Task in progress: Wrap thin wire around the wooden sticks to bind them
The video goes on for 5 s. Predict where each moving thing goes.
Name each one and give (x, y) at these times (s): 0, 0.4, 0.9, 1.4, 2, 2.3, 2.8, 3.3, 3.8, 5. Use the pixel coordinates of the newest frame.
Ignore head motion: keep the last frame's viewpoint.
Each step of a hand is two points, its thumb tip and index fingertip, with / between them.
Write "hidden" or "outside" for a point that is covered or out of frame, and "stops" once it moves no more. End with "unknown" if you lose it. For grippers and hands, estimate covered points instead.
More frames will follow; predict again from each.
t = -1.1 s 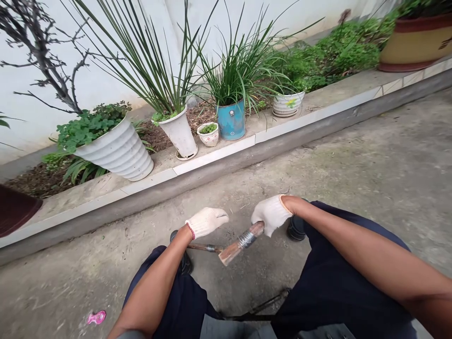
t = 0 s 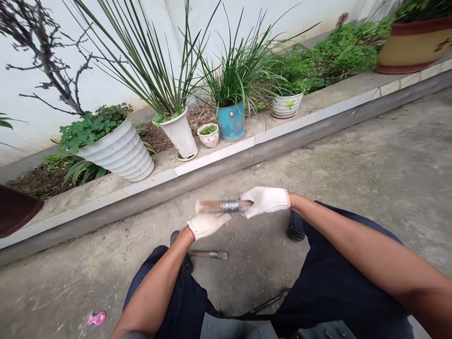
thick wooden stick wound with wire: (237, 205) (251, 196) (242, 215) (249, 189) (238, 206) (250, 189) (247, 217) (254, 199) (236, 203) (245, 190)
thin wooden stick wound with wire: (208, 254) (208, 254) (208, 254) (216, 269) (217, 272) (221, 277) (224, 283) (227, 284) (229, 285) (245, 288)
right hand: (249, 217)/(249, 212) (260, 204)/(255, 200) (254, 225)/(252, 219) (257, 195)/(254, 193) (250, 217)/(250, 209) (248, 198)/(248, 190) (260, 225)/(258, 219) (252, 207)/(252, 199) (246, 216)/(247, 210) (250, 193)/(249, 192)

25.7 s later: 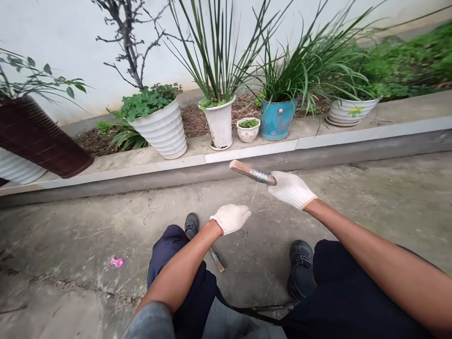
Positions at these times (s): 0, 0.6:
thick wooden stick wound with wire: (268, 179) (271, 211)
right hand: (270, 185)/(268, 186) (279, 213)/(277, 213)

